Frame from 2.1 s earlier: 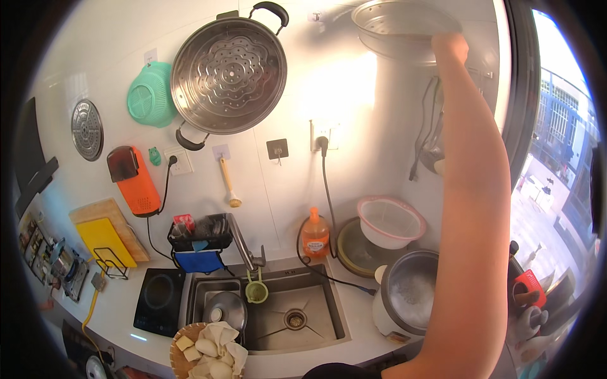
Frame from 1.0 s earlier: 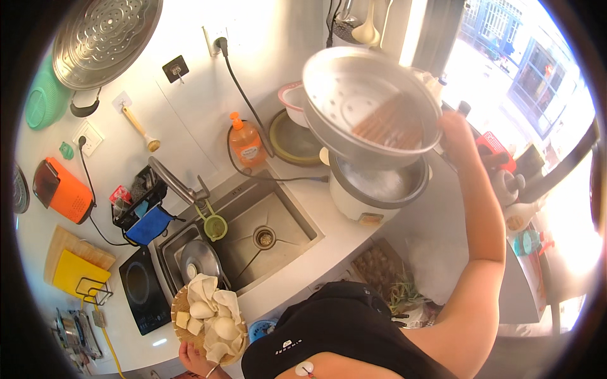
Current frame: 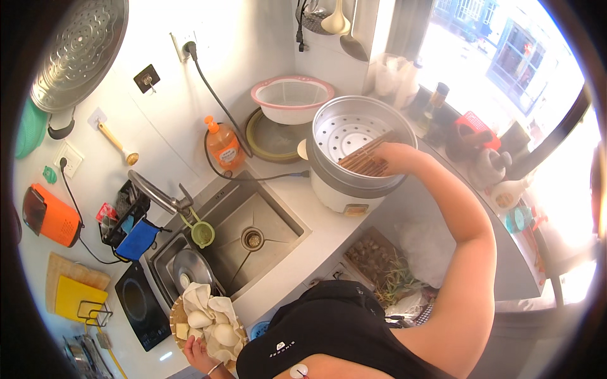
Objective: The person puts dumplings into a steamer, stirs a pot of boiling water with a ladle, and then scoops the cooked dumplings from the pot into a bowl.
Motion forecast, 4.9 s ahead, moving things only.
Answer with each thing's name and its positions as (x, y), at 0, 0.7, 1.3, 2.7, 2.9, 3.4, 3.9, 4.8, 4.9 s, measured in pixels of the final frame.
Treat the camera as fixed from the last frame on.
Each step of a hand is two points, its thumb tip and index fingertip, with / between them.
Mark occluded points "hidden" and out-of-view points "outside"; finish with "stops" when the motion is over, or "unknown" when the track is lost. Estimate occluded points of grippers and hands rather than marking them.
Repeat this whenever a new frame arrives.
woven bamboo basket: (207, 327) (207, 330) (223, 325) (289, 240) (286, 243) stops
cream cloth: (214, 322) (215, 323) (228, 315) (302, 230) (299, 235) (304, 247) (303, 235) (297, 237) (298, 238)
round white bun: (198, 319) (198, 322) (210, 314) (345, 128) stops
round white bun: (226, 334) (216, 335) (231, 333) (308, 257) (306, 259) (310, 265) (309, 262) stops
yellow rectangular bun: (182, 331) (183, 334) (195, 324) (252, 210) (249, 210) (250, 219) (301, 141) (377, 122) (376, 124)
pale rectangular bun: (195, 334) (196, 339) (205, 331) (260, 234) (256, 235) (259, 246) (315, 164) (372, 144) (372, 144)
left hand: (193, 343)/(190, 338) (206, 350)/(202, 346) (227, 360)/(226, 355) (257, 291)/(253, 268) (256, 293)/(251, 268) (258, 297)/(253, 273) (257, 295)/(252, 270) (257, 299)/(249, 273) (255, 300)/(248, 275)
right hand: (386, 169)/(383, 161) (354, 128)/(356, 129) (248, 251)/(238, 249) (345, 136)/(342, 119) (289, 164)/(277, 150) (275, 249)/(245, 238) (327, 182)/(307, 143) (373, 117)/(372, 106) (336, 163)/(327, 153)

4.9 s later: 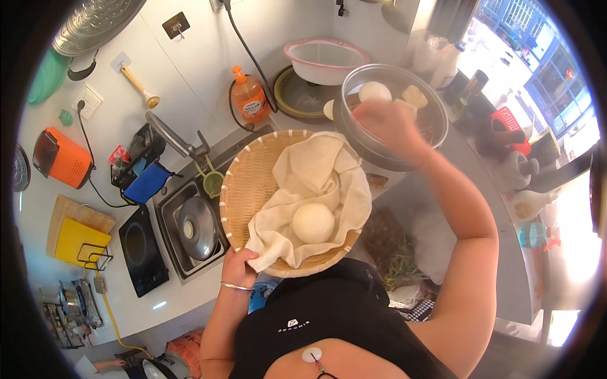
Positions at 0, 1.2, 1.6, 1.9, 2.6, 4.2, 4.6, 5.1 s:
woven bamboo basket: (295, 204) (256, 224) (254, 235) (248, 243) (179, 264) (132, 246) stops
cream cloth: (310, 197) (271, 221) (265, 226) (256, 232) (180, 250) (134, 237) stops
round white bun: (313, 223) (378, 125) (378, 125) (378, 125) (378, 125) hidden hidden hidden
metal cooker lid with knob: (196, 228) (196, 228) (196, 228) (196, 228) (229, 213) (396, 104) stops
left hand: (254, 255)/(252, 228) (233, 270)/(240, 254) (239, 277)/(243, 266) (250, 287)/(249, 276) (201, 291)/(199, 288) (230, 317)/(226, 315) (241, 321)/(240, 321) (247, 317)/(246, 319)
right hand: (362, 124)/(355, 113) (408, 108)/(408, 104) (363, 51)/(363, 51) (280, 92)/(279, 91) (238, 209)/(229, 206) (406, 94)/(402, 81) (398, 95)/(395, 83) (400, 100)/(397, 83)

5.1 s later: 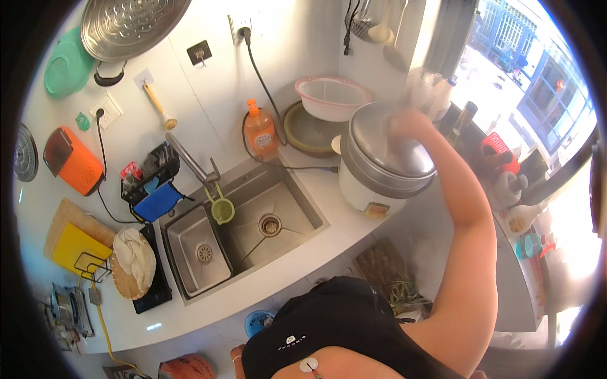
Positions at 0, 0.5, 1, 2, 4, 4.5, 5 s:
metal cooker lid with knob: (393, 140) (374, 153) hidden hidden hidden hidden hidden
left hand: (245, 345)/(245, 348) (264, 357)/(266, 357) outside outside outside outside (106, 378)/(107, 377)
right hand: (397, 136)/(394, 120) (292, 228)/(280, 221) (230, 343)/(227, 342) unknown

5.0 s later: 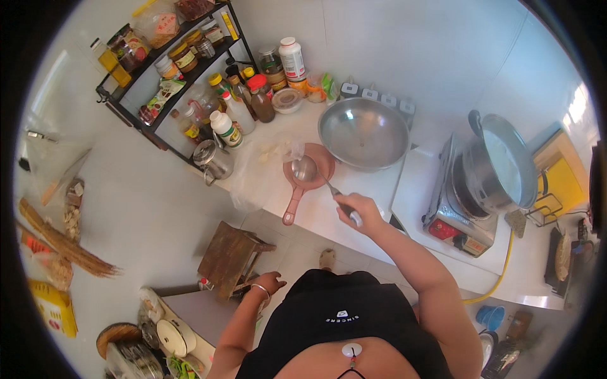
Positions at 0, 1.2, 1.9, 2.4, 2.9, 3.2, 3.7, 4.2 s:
steel ladle with black handle: (304, 170) (541, 175) (523, 184) (500, 164) (512, 156) (520, 168) (512, 189) (524, 172)
left hand: (286, 282)/(279, 275) (324, 251)/(321, 223) (326, 249)/(319, 221) stops
right hand: (341, 210)/(338, 199) (559, 256)/(563, 243) (547, 246)/(547, 232) (525, 220)/(525, 209) (525, 213)/(525, 200) (537, 214)/(538, 203) (553, 205)/(550, 204) (557, 205)/(556, 201)

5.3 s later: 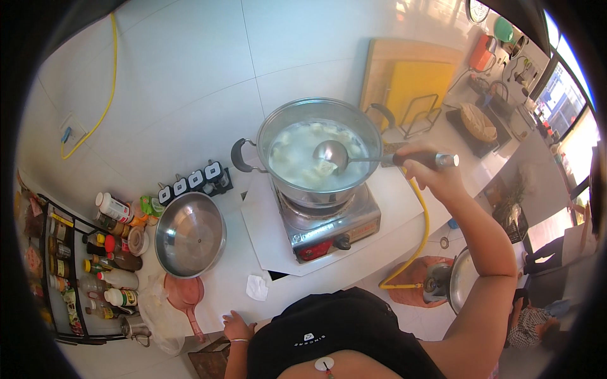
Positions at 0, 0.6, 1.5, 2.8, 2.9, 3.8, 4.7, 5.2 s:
steel ladle with black handle: (330, 156) (332, 152) (313, 170) (340, 139) (338, 132) (316, 141) (335, 157) (323, 166)
boiled dumpling: hidden hidden hidden hidden hidden hidden (329, 160) (319, 175)
right hand: (407, 163)/(403, 154) (415, 161)/(411, 151) (418, 233)/(414, 219) (399, 186)/(393, 169) (396, 183)/(389, 169) (367, 154)/(365, 145) (423, 157)/(418, 150) (427, 186)/(423, 171)

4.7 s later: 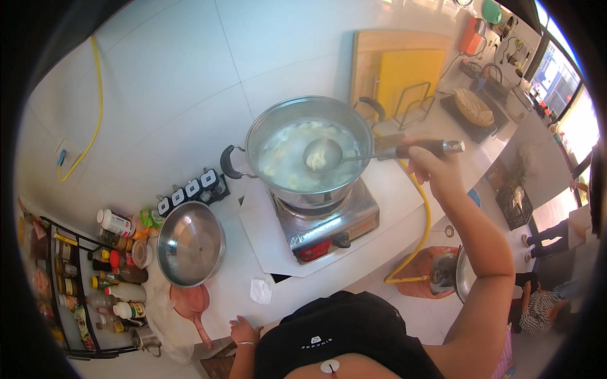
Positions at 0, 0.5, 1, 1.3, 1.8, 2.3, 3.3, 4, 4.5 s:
steel ladle with black handle: (322, 156) (309, 167) (304, 175) (301, 174) (311, 158) (330, 150) (249, 214) (211, 333) (218, 337)
boiled dumpling: (317, 160) (306, 177) (302, 184) (299, 183) (306, 168) (327, 158) (256, 223) (229, 299) (217, 340)
left hand: (261, 329)/(236, 316) (261, 329)/(237, 316) (261, 329)/(236, 317) (261, 330)/(236, 317) (261, 330)/(236, 317) (261, 329)/(235, 317) (262, 328)/(245, 318) (205, 320)/(204, 320) (226, 332)/(222, 326)
right hand: (414, 150)/(409, 143) (420, 180)/(414, 165) (409, 212)/(402, 195) (407, 223)/(401, 208) (429, 177)/(424, 164) (441, 168)/(437, 156) (420, 203)/(404, 179) (228, 329)/(227, 324) (238, 329)/(235, 323)

